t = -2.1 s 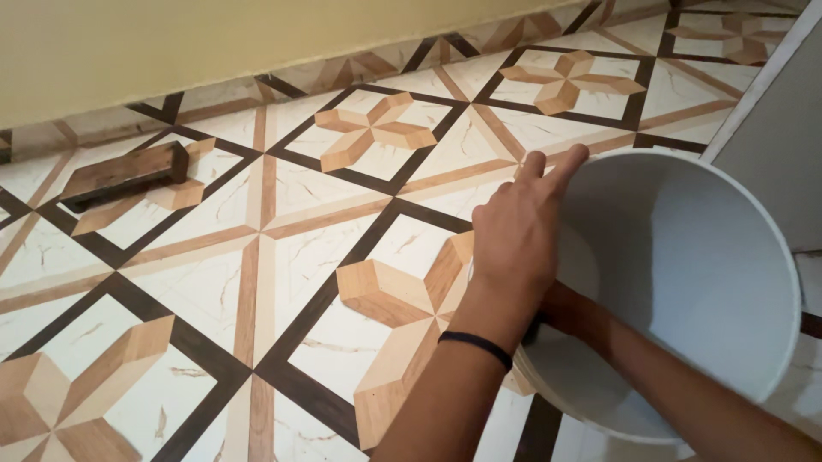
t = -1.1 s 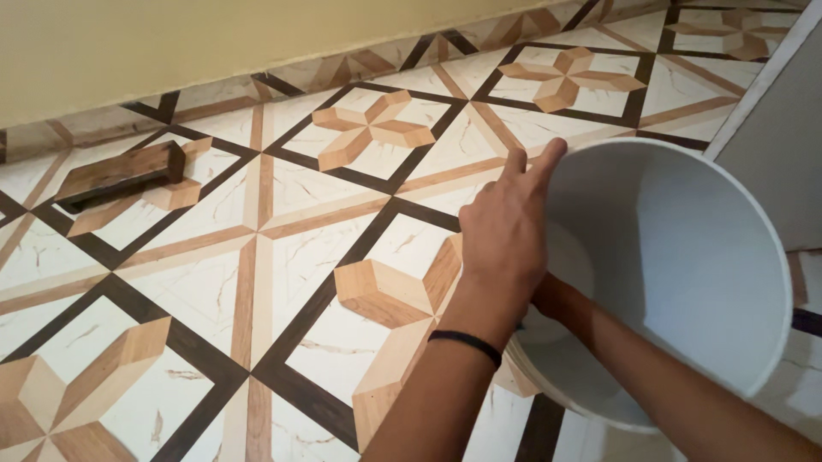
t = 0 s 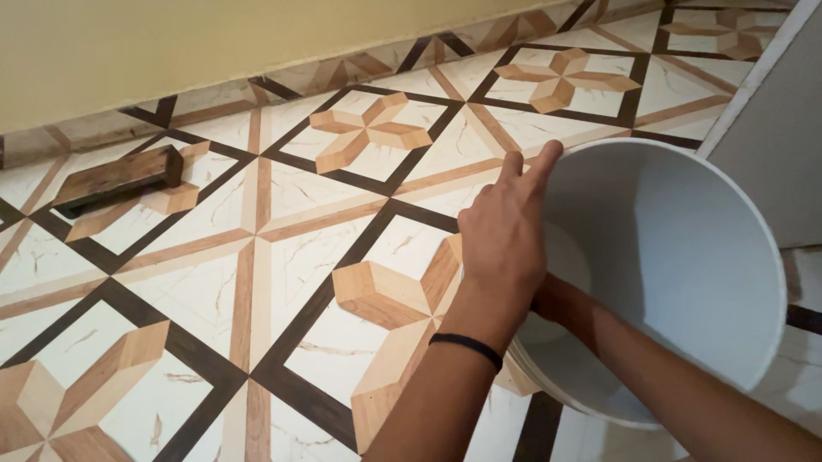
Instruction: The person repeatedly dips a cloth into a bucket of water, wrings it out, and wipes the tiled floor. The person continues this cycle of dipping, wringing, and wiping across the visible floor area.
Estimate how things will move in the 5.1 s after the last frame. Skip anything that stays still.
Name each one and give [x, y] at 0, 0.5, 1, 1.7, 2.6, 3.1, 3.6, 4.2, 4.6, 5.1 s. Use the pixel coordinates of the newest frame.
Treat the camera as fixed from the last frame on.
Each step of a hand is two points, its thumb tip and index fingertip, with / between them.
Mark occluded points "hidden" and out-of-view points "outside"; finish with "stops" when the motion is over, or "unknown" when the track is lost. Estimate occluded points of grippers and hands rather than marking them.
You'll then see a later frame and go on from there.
white plastic bucket: [640, 282] [639, 281] [636, 283] [641, 286] [638, 286] [644, 288] [596, 283] [567, 272] [573, 264] [573, 262]
teal cloth: hidden [617, 269] [593, 300] [559, 345] [542, 295] [556, 296] [573, 296] [555, 236] [577, 321] [564, 343]
left hand: [517, 217]/[550, 144] [523, 217]/[551, 147] [521, 222]/[552, 147] [527, 220]/[558, 146] [525, 209]/[548, 148] [525, 214]/[553, 150] [505, 193]/[531, 139] [492, 169]/[512, 129] [486, 173]/[510, 127] [500, 166]/[522, 123]
right hand: [486, 281]/[477, 281] [557, 277]/[564, 261] [478, 273]/[464, 264] [506, 302]/[504, 271] [515, 249]/[520, 230] [494, 326]/[481, 291] [541, 301]/[512, 278] [569, 198]/[557, 195] [537, 289]/[555, 303] [523, 339]/[510, 333]

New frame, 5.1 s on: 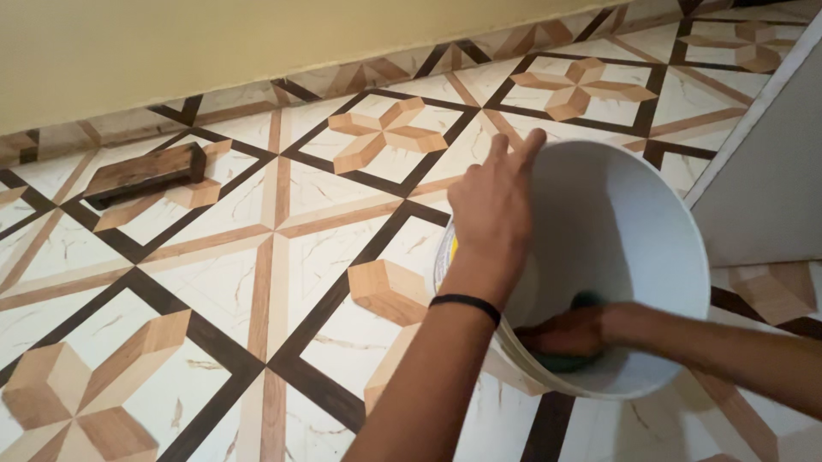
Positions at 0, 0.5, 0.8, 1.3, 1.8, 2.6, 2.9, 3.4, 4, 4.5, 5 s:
white plastic bucket: [581, 269] [572, 271] [584, 275] [587, 282] [594, 286] [588, 272] [585, 271] [574, 258] [547, 254] [567, 295] [577, 296]
teal cloth: [569, 349] [559, 360] [583, 288] [567, 372] [583, 374] [650, 260] [589, 368] [605, 256] [466, 170] [471, 190] [476, 217]
left hand: [512, 175]/[535, 136] [495, 185]/[518, 139] [513, 184]/[536, 140] [528, 182]/[545, 148] [539, 188]/[557, 151] [516, 192]/[538, 143] [505, 192]/[524, 141] [487, 205]/[497, 140] [463, 205]/[445, 167] [468, 244]/[440, 222] [459, 224]/[455, 209]
right hand: [529, 344]/[517, 338] [512, 339]/[507, 336] [547, 341]/[541, 322] [502, 325]/[502, 336] [537, 342]/[549, 342] [585, 304]/[576, 276] [512, 315]/[514, 326] [580, 225]/[591, 214] [451, 136]/[456, 129] [479, 132]/[476, 157] [455, 179]/[445, 163]

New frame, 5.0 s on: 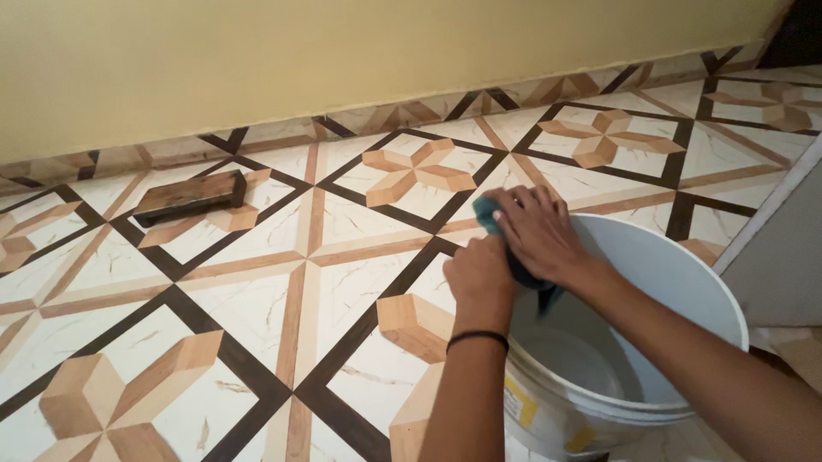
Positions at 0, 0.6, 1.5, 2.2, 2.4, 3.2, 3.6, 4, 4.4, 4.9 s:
white plastic bucket: [616, 340] [604, 339] [607, 345] [588, 327] [581, 333] [583, 319] [578, 326] stops
teal cloth: [516, 254] [577, 263] [546, 271] [556, 266] [519, 281] [587, 269] [525, 281] [526, 278] [575, 274] [514, 282]
left hand: [498, 260]/[494, 244] [489, 263]/[487, 259] [494, 262]/[496, 246] [492, 274]/[482, 242] [482, 260]/[476, 242] [488, 271]/[470, 254] [489, 248]/[478, 239] [472, 252]/[468, 243] [483, 267]/[465, 252] [482, 249]/[475, 241]
right hand: [498, 217]/[488, 201] [582, 229]/[581, 208] [551, 237]/[533, 215] [568, 232]/[546, 200] [525, 243]/[501, 215] [601, 224]/[599, 205] [532, 240]/[509, 214] [535, 230]/[522, 205] [585, 228]/[581, 212] [504, 236]/[493, 220]

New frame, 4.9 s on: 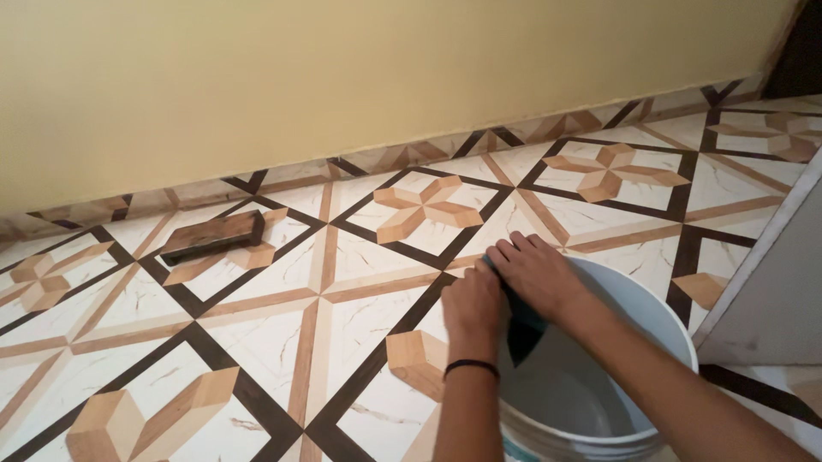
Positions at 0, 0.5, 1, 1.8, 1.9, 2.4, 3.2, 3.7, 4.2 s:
teal cloth: [521, 318] [559, 304] [563, 311] [574, 305] [573, 305] [510, 321] [565, 297] [512, 315] [555, 301]
left hand: [489, 285]/[482, 277] [487, 299]/[477, 281] [499, 303]/[476, 268] [488, 310]/[467, 260] [490, 312]/[463, 258] [486, 282]/[464, 248] [492, 307]/[469, 259] [481, 286]/[469, 273] [479, 294]/[462, 280]
right hand: [509, 273]/[499, 257] [578, 267]/[574, 244] [551, 262]/[530, 241] [585, 267]/[577, 241] [581, 263]/[572, 242] [499, 272]/[480, 249] [577, 260]/[560, 234] [500, 268]/[486, 251] [579, 264]/[574, 243]

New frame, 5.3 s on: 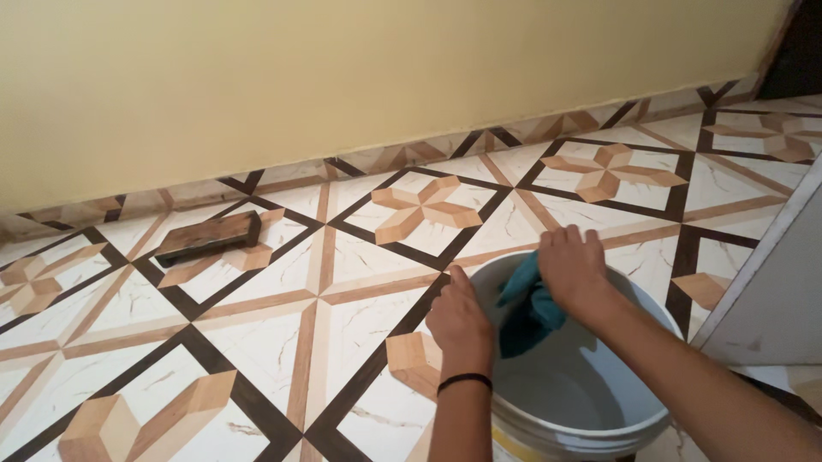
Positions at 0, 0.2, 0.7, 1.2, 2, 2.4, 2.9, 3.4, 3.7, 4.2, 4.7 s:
teal cloth: [530, 308] [549, 313] [507, 323] [543, 306] [507, 316] [542, 304] [517, 317] [524, 301] [563, 308] [513, 326] [545, 301]
left hand: [470, 305]/[452, 270] [477, 312]/[451, 274] [468, 288]/[463, 273] [470, 294]/[463, 280] [473, 285]/[469, 270] [475, 305]/[458, 282] [485, 291]/[472, 253] [472, 301]/[458, 262] [479, 307]/[453, 264] [482, 286]/[471, 258] [484, 292]/[470, 264]
right hand: [556, 266]/[552, 245] [561, 271]/[557, 245] [496, 269]/[486, 254] [572, 269]/[585, 249] [505, 260]/[497, 248] [571, 277]/[582, 249] [515, 267]/[503, 253] [545, 256]/[541, 237] [572, 270]/[572, 240] [494, 271]/[483, 257] [576, 267]/[582, 243]

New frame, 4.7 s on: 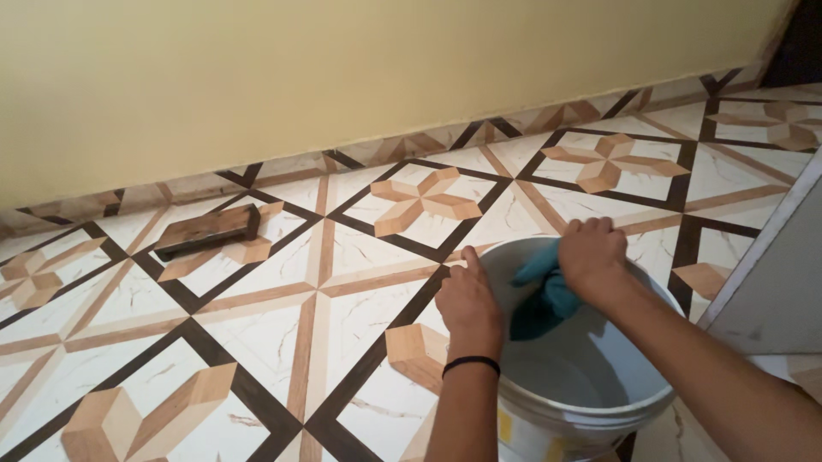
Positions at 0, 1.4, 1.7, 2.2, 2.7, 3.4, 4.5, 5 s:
teal cloth: [543, 293] [545, 303] [529, 308] [514, 292] [548, 302] [518, 298] [511, 304] [571, 306]
left hand: [482, 285]/[467, 257] [484, 300]/[464, 275] [499, 279]/[471, 242] [477, 284]/[467, 262] [490, 296]/[466, 276] [485, 279]/[474, 262] [477, 286]/[465, 261] [475, 291]/[452, 267]
right hand: [574, 258]/[581, 235] [568, 262]/[568, 237] [530, 259]/[517, 240] [533, 264]/[519, 232] [566, 257]/[555, 240] [521, 247]/[516, 233] [521, 254]/[515, 240] [592, 272]/[600, 252]

